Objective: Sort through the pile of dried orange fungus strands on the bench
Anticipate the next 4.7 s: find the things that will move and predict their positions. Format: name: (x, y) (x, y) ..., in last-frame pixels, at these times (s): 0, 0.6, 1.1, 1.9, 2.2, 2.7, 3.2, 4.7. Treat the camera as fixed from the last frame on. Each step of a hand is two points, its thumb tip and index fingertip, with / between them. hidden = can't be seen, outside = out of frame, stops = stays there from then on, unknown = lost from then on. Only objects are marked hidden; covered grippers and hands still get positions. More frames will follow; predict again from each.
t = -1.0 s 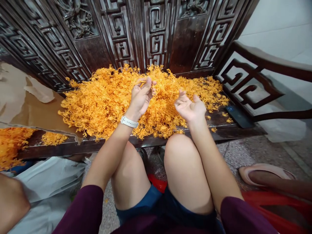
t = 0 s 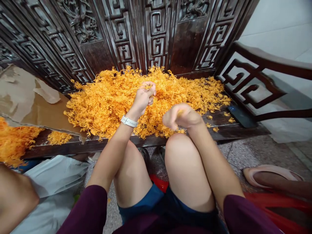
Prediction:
tangled clump of orange strands: (149, 88) (162, 111) (168, 111) (166, 98) (166, 100) (169, 98) (158, 108) (147, 92)
left hand: (156, 86)/(154, 88) (160, 116)/(163, 116) (173, 115)/(167, 118) (166, 84)/(166, 88) (168, 89)/(167, 94) (170, 99)/(169, 102) (178, 89)/(171, 97) (146, 76)/(153, 83)
right hand: (183, 114)/(168, 120) (157, 106)/(160, 108) (172, 90)/(171, 99) (174, 88)/(168, 96) (176, 87)/(171, 92) (178, 86)/(174, 87) (179, 87)/(176, 96) (169, 101)/(165, 104)

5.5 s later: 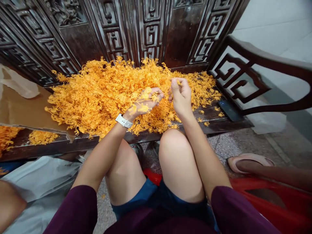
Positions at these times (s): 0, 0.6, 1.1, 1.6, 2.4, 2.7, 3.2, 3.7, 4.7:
tangled clump of orange strands: (146, 101) (157, 98) (150, 102) (164, 98) (159, 99) (135, 93) (136, 98) (148, 110) (168, 107)
left hand: (165, 94)/(162, 99) (175, 94)/(168, 94) (172, 85)/(169, 90) (164, 92)/(159, 88) (168, 94)/(162, 93) (154, 81)/(152, 85) (160, 88)/(158, 90) (169, 104)/(165, 104) (174, 95)/(172, 100)
right hand: (175, 78)/(173, 82) (179, 78)/(178, 86) (180, 76)/(179, 85) (172, 81)/(176, 89) (177, 82)/(176, 90) (157, 104)/(162, 105) (184, 79)/(174, 86) (165, 84)/(171, 99) (183, 75)/(180, 95)

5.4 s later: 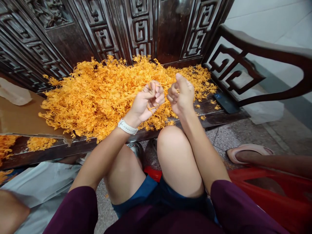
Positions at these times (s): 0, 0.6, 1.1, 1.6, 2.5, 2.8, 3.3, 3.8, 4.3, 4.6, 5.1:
tangled clump of orange strands: (153, 96) (131, 98) (144, 100) (141, 99) (149, 102) (148, 106) (154, 113) (155, 102) (152, 104) (151, 105) (130, 93)
left hand: (160, 88)/(156, 91) (158, 91)/(153, 100) (160, 110)/(152, 108) (162, 107)/(150, 111) (157, 93)/(155, 101) (158, 99)/(156, 105) (164, 119)/(153, 124) (158, 90)/(157, 103) (153, 91)/(150, 94) (150, 88)/(146, 89) (136, 75)/(134, 82)
right hand: (178, 68)/(172, 86) (186, 74)/(170, 80) (152, 92)/(153, 94) (153, 87)/(154, 94) (177, 89)/(171, 95) (199, 75)/(183, 80) (148, 108)/(150, 102) (156, 90)/(159, 82) (152, 101)/(156, 83) (155, 113)/(150, 85) (184, 77)/(168, 85)

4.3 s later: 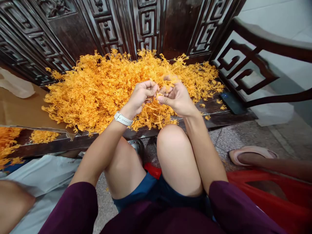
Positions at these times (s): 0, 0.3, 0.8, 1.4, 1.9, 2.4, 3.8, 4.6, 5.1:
tangled clump of orange strands: (156, 101) (156, 103) (134, 90) (157, 96) (156, 98) (156, 95) (135, 82) (152, 94) (138, 88)
left hand: (158, 88)/(155, 91) (155, 85)/(151, 86) (141, 70)/(139, 78) (163, 84)/(155, 93) (163, 84)/(160, 90) (166, 86)/(159, 91) (141, 69)/(142, 73) (160, 87)/(157, 89) (142, 78)/(140, 76)
right hand: (157, 99)/(162, 80) (160, 111)/(156, 82) (192, 74)/(174, 82) (160, 86)/(160, 93) (156, 92)/(158, 100) (155, 93)/(160, 103) (185, 71)/(173, 79) (155, 90)/(157, 100) (139, 133)/(141, 138)

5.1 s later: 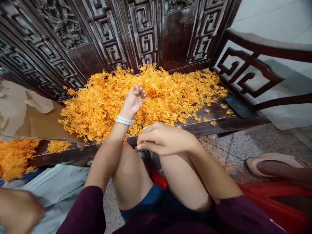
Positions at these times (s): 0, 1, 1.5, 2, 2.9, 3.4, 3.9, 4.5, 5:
tangled clump of orange strands: (140, 99) (146, 100) (150, 104) (154, 100) (153, 105) (141, 99) (153, 102) (149, 102) (157, 104)
left hand: (143, 90)/(141, 88) (152, 90)/(153, 96) (155, 93)/(155, 98) (158, 94)/(157, 99) (159, 102)/(154, 99) (147, 89)/(147, 94) (161, 98)/(156, 103) (155, 96)/(152, 99) (162, 106)/(157, 108)
right hand: (142, 141)/(144, 146) (151, 131)/(151, 138) (207, 83)/(188, 83) (170, 90)/(170, 92) (154, 108)/(154, 113) (180, 88)/(175, 89) (156, 101)/(161, 103) (184, 148)/(178, 147) (165, 93)/(164, 97)

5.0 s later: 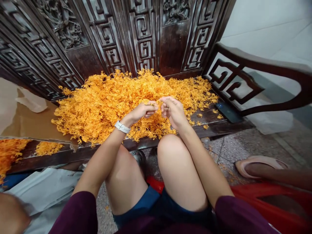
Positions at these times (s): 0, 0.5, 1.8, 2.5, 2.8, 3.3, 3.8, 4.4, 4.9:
tangled clump of orange strands: (154, 106) (152, 107) (148, 112) (136, 110) (151, 109) (153, 117) (148, 124) (145, 128) (145, 128)
left hand: (159, 108)/(154, 110) (158, 104)/(153, 112) (150, 107)/(139, 114) (145, 107)/(137, 111) (154, 117)/(147, 116) (154, 125)/(145, 122) (155, 126)/(145, 123) (158, 122)/(147, 118) (155, 126)/(148, 120)
right hand: (162, 97)/(161, 100) (158, 100)/(157, 102) (158, 115)/(159, 114) (166, 108)/(161, 108) (163, 99)/(160, 96) (161, 106)/(161, 107) (168, 110)/(168, 110) (161, 102)/(160, 102) (158, 108)/(157, 105)

